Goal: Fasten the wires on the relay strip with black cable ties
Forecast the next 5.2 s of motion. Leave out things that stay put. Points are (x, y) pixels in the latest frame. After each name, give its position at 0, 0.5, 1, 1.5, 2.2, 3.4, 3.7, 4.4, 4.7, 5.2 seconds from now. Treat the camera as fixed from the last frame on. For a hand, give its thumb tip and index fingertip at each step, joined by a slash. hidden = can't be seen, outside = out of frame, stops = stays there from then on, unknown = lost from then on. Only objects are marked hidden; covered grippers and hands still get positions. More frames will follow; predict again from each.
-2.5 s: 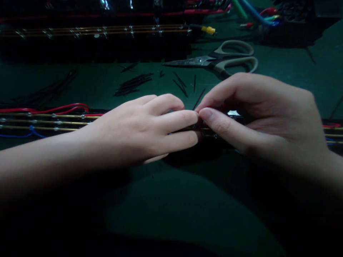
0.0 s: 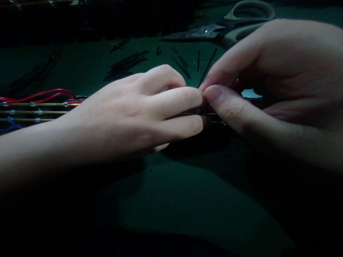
black cable tie: (205, 74) (204, 75) (205, 76) (205, 74) (204, 73) (202, 75) (203, 77) (201, 80) (200, 79) (198, 84)
left hand: (174, 131)/(191, 121) (169, 138)/(193, 122) (173, 141)/(191, 122) (174, 139)/(193, 122) (174, 130)/(189, 122) (178, 129)/(189, 123) (176, 127)/(181, 127) (177, 129)/(179, 125) (180, 127)/(179, 125) (175, 129)/(199, 134)

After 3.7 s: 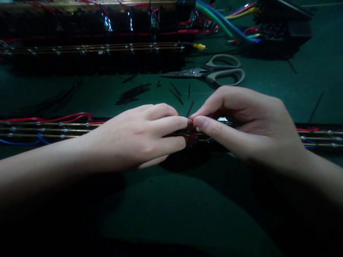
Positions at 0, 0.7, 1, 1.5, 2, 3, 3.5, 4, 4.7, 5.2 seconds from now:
left hand: (172, 144)/(176, 143) (173, 145)/(175, 142) (175, 144)/(175, 142) (171, 145)/(189, 149) (173, 149)/(180, 150) (171, 145)/(187, 147) (170, 142)/(185, 147) (171, 143)/(181, 147) (171, 141)/(183, 145) (177, 137)/(183, 146)
right hand: (195, 121)/(200, 127) (196, 123)/(204, 132) (192, 123)/(197, 131) (192, 124)/(196, 131) (190, 127)/(196, 133) (193, 120)/(196, 126) (194, 122)/(195, 125) (195, 122)/(195, 126) (195, 119)/(196, 124) (192, 121)/(191, 125)

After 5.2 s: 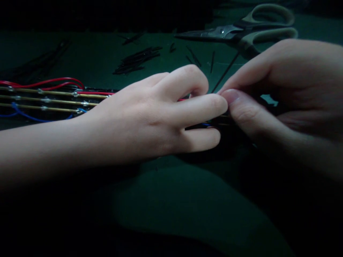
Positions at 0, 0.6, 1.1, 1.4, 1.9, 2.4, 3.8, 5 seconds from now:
left hand: (199, 118)/(200, 133) (193, 121)/(200, 128) (189, 121)/(201, 131) (193, 122)/(200, 132) (202, 130)/(202, 128) (198, 126)/(204, 135) (184, 130)/(197, 131) (184, 129)/(196, 131)
right hand: (225, 95)/(220, 103) (228, 92)/(222, 99) (232, 92)/(227, 99) (228, 95)/(223, 100) (230, 95)/(225, 100) (231, 93)/(230, 99) (228, 96)/(227, 103) (227, 98)/(226, 102)

